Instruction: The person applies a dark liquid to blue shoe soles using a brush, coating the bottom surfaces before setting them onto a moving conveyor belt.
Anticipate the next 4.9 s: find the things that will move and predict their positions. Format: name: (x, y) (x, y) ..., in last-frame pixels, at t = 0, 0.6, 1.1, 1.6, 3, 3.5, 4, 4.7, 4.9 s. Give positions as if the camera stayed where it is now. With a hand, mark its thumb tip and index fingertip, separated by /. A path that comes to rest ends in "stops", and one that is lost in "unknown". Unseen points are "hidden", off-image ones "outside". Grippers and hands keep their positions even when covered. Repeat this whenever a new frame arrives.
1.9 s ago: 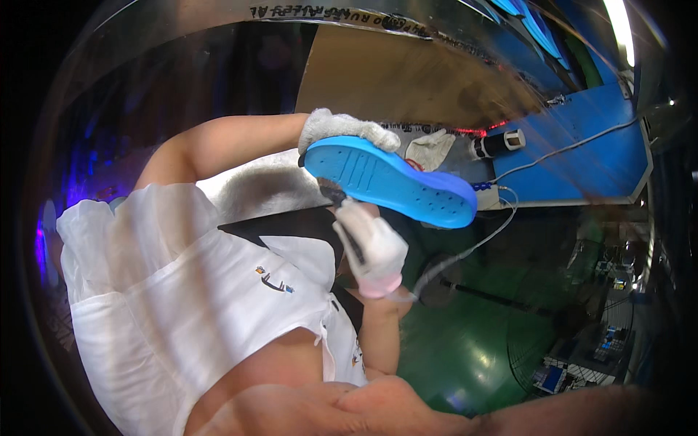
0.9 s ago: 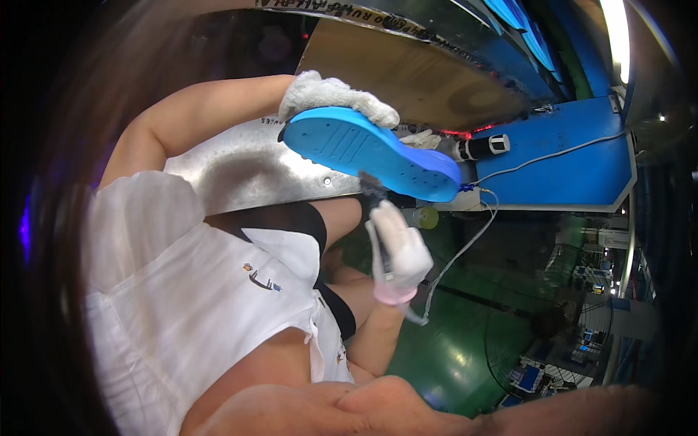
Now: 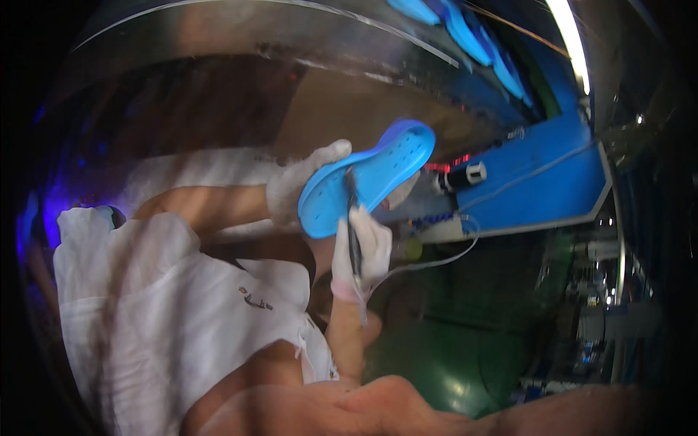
black brush with feed tube: (352, 207) (376, 237) (382, 238) (381, 238) (346, 221) (315, 227) (309, 232) (344, 221) (350, 224)
blue shoe sole: (368, 180) outside stops
blue shoe sole: hidden hidden hidden (313, 174) (348, 193) (354, 177) (353, 220) (354, 199) (350, 196)
right hand: (344, 222)/(355, 212) (378, 252)/(391, 237) (384, 247)/(390, 235) (382, 244)/(386, 239) (333, 216)/(342, 209) (316, 225)/(327, 219) (307, 242)/(308, 230) (343, 235)/(349, 221) (343, 240)/(349, 225)

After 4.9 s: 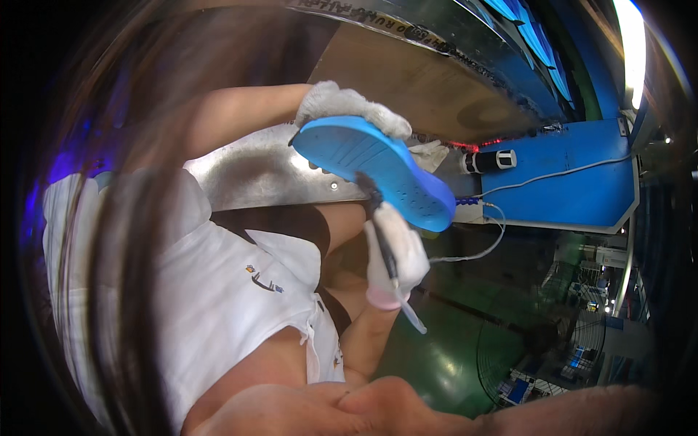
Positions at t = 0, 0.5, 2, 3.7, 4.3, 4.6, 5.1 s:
black brush with feed tube: (376, 207) (404, 214) hidden (381, 188) (361, 200) (328, 202) (342, 207)
blue shoe sole: (376, 171) (378, 153) outside stops
blue shoe sole: hidden hidden hidden (374, 164) (383, 152) (383, 180) (383, 191)
left hand: (351, 159)/(394, 135) (345, 123)/(386, 106) unknown
right hand: (366, 223)/(375, 208) (393, 229)/(407, 220) (369, 219)/(377, 207) (375, 193)/(386, 187) (355, 204)/(370, 200) (326, 217)/(330, 205) (344, 230)/(348, 216)

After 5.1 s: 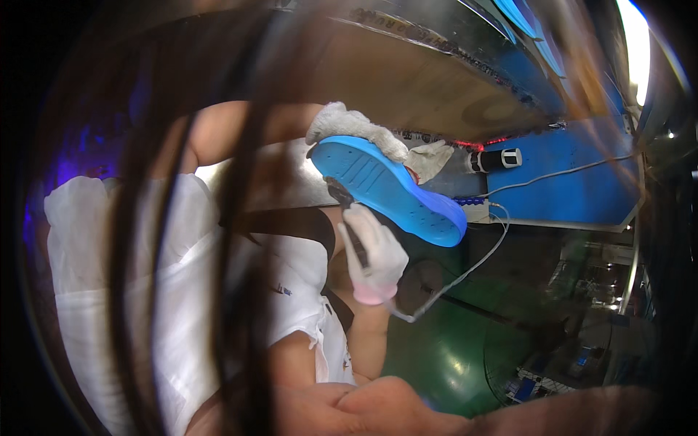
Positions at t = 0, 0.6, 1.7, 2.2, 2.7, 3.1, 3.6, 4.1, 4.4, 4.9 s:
black brush with feed tube: (347, 207) (364, 214) (395, 220) (385, 226) (408, 220) (394, 180) (360, 189) (384, 186) (372, 191) (364, 204)
blue shoe sole: (388, 190) (384, 172) outside stops
blue shoe sole: hidden hidden hidden hidden (248, 3) (350, 164) (353, 158) (382, 167) (385, 165) (384, 156)
left hand: (392, 160)/(407, 166) (362, 149)/(398, 137) unknown
right hand: (349, 231)/(353, 217) (368, 234)/(374, 220) (383, 231)/(400, 217) (374, 227)/(385, 214) (408, 226)/(413, 218) (398, 180)/(398, 179) (347, 183)/(356, 184) (371, 190)/(379, 181) (357, 195)/(368, 188) (345, 205)/(358, 198)

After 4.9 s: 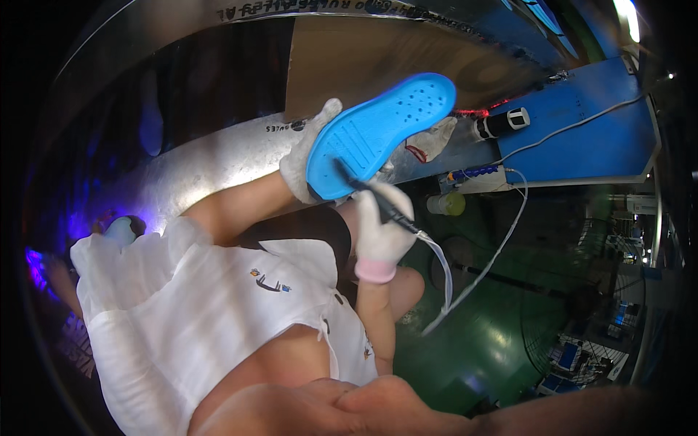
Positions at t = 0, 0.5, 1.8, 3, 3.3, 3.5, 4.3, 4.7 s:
black brush with feed tube: (369, 192) (330, 201) (376, 207) (371, 195) (370, 189) (360, 195) (454, 229) (393, 147)
blue shoe sole: (377, 135) (381, 176) (362, 141) hidden hidden hidden hidden hidden
blue shoe sole: hidden hidden hidden hidden hidden hidden (401, 134) (352, 144)
left hand: (333, 97)/(387, 134) (382, 138)/(389, 159) (330, 106)/(361, 99) unknown
right hand: (349, 197)/(360, 186) (339, 220)/(336, 203) (376, 230)/(378, 213) (362, 210)/(377, 197) (372, 206)/(379, 186) (364, 209)/(369, 191) (438, 217)/(441, 208) (391, 139)/(390, 141)

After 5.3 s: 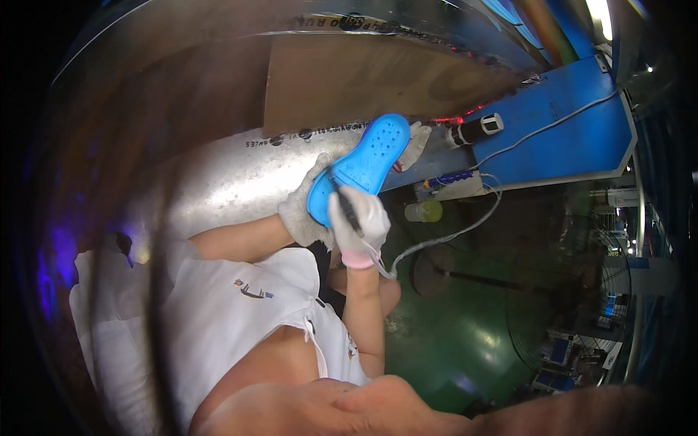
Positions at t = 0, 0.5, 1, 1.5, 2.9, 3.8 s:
black brush with feed tube: (342, 198) (362, 194) (326, 228) (327, 223) (395, 210) (392, 221)
blue shoe sole: (359, 170) (364, 165) (375, 184) (370, 196) (363, 159) hidden
left hand: (323, 154)/(362, 174) (320, 141)/(372, 163) (347, 140)/(368, 175) (359, 161)/(370, 172) (324, 147)/(357, 128) unknown
right hand: (339, 197)/(349, 190) (346, 209)/(355, 198) (328, 244)/(326, 233) (334, 238)/(336, 224) (388, 235)/(391, 220) (390, 241)/(401, 225)

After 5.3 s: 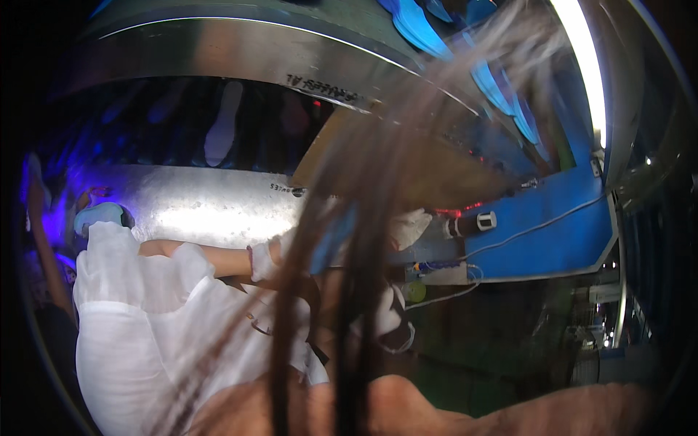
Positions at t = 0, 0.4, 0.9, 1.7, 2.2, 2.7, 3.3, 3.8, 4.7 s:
black brush with feed tube: hidden (357, 235) (347, 254) (343, 259) (357, 265) (337, 264) (327, 269) (345, 297) (370, 295)
blue shoe sole: (333, 238) (334, 226) (355, 239) (358, 228) (373, 223) (368, 257) (358, 252) (357, 243) (355, 218)
left hand: (305, 274)/(310, 262) (308, 204)/(338, 227) (318, 218)/(354, 243) (314, 198)/(355, 222) (339, 185)/(371, 225) (370, 208)/(368, 233) (326, 236)/(366, 216) (355, 226)/(369, 224) (340, 179)/(354, 193)
right hand: (387, 286)/(386, 281) (348, 228)/(353, 232) (348, 251)/(357, 246) (333, 264)/(344, 256) (339, 268)/(349, 264) (327, 283)/(331, 266) (328, 285)/(332, 273) (339, 291)/(346, 276) (368, 305)/(376, 293)

